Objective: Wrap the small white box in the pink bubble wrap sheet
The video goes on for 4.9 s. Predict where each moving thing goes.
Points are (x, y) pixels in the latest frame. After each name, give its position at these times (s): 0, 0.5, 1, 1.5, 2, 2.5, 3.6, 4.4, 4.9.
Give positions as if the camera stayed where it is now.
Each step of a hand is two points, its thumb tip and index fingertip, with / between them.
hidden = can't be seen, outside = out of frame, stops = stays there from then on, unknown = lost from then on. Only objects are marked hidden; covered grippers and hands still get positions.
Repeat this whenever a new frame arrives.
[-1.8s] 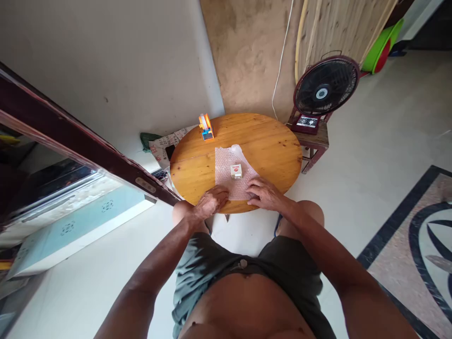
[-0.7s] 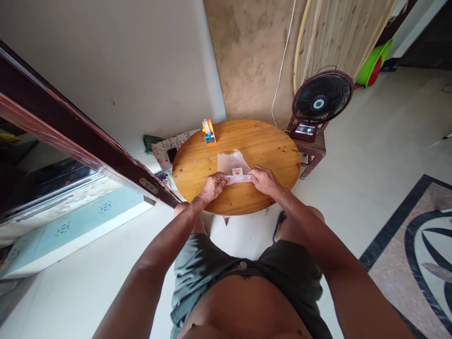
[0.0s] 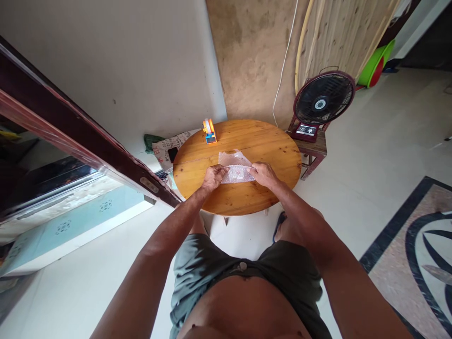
left hand: (232, 168)/(225, 175) (227, 169)/(224, 166) (244, 190)/(243, 173) (244, 190)/(243, 173) (243, 189)/(243, 173) (246, 177)/(245, 174) (244, 174)/(245, 174) (243, 184)/(245, 172) (238, 187)/(245, 174)
right hand: (248, 169)/(251, 174) (248, 171)/(250, 172) (249, 171)/(251, 170) (263, 167)/(266, 162) (246, 183)/(249, 173) (253, 169)/(257, 166) (250, 170)/(253, 173) (244, 165)/(245, 168) (240, 163)/(242, 168)

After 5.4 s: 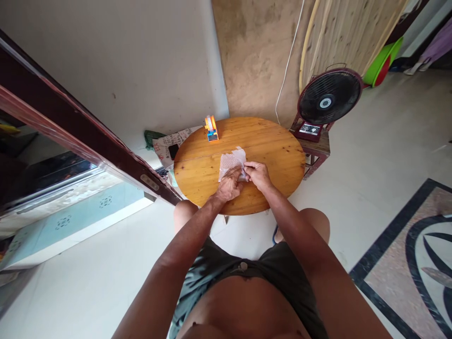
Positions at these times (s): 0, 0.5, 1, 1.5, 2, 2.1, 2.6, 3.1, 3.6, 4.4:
left hand: (239, 185)/(246, 170) (236, 184)/(240, 164) (220, 179)/(213, 168) (232, 180)/(220, 172) (233, 174)/(224, 169) (232, 175)/(226, 171) (230, 175)/(228, 177) (232, 171)/(221, 164) (231, 168)/(233, 170) (237, 168)/(238, 172)
right hand: (243, 167)/(241, 165) (242, 170)/(239, 170) (239, 171)/(238, 173) (239, 171)/(238, 172) (239, 172)/(238, 172) (239, 172)/(238, 172) (239, 172)/(238, 172) (238, 173)/(237, 171) (236, 175)/(236, 171) (241, 177)/(237, 174)

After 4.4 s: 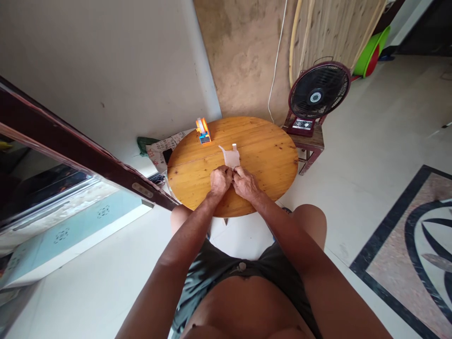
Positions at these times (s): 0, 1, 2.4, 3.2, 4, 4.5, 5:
left hand: (229, 169)/(231, 173) (232, 175)/(235, 174) (240, 181)/(237, 174) stops
right hand: (234, 179)/(231, 176) (237, 179)/(230, 175) (234, 159)/(232, 153) (231, 159)/(233, 149) (231, 158)/(230, 150) (231, 157)/(229, 150) (230, 155)/(227, 143)

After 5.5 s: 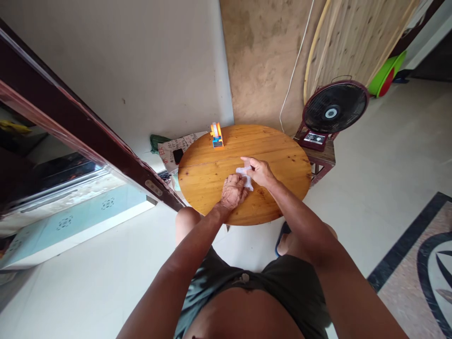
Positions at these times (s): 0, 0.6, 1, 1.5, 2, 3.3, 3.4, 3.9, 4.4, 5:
pink bubble wrap sheet: (245, 176) (243, 185) (244, 187) (244, 176) (245, 174) (243, 174) (243, 173) (245, 174) (243, 171) (245, 165)
left hand: (247, 188)/(247, 179) (239, 190)/(240, 185) (240, 189)/(244, 179) (245, 180)/(245, 169) (245, 179)/(245, 168) (245, 180)/(243, 170) (246, 180)/(244, 170) (246, 179)/(243, 170) (244, 174)/(240, 166) (242, 172)/(237, 155)
right hand: (247, 172)/(240, 158) (248, 184)/(239, 177) (251, 189)/(240, 187) (251, 175)/(242, 172) (250, 171)/(243, 169) (247, 177)/(243, 175) (247, 178)/(243, 175) (248, 179)/(244, 173) (249, 179)/(251, 162) (249, 173)/(248, 156)

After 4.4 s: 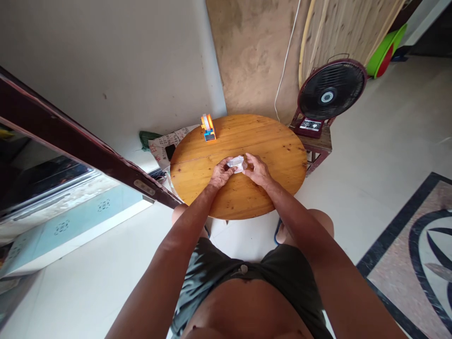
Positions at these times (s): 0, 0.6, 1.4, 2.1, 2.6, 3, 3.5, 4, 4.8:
pink bubble wrap sheet: (237, 164) (238, 157) (238, 152) (238, 156) (238, 164) stops
left hand: (238, 167)/(234, 159) (236, 165)/(229, 147) (237, 157)/(234, 144) (234, 163)/(235, 153) (229, 167)/(233, 165) (227, 172)/(228, 156) (230, 173)/(233, 160) stops
right hand: (243, 171)/(244, 154) (243, 165)/(242, 148) (239, 154)/(240, 146) (241, 156)/(241, 151) (243, 165)/(242, 165) (243, 164)/(243, 152) (241, 170)/(238, 159) stops

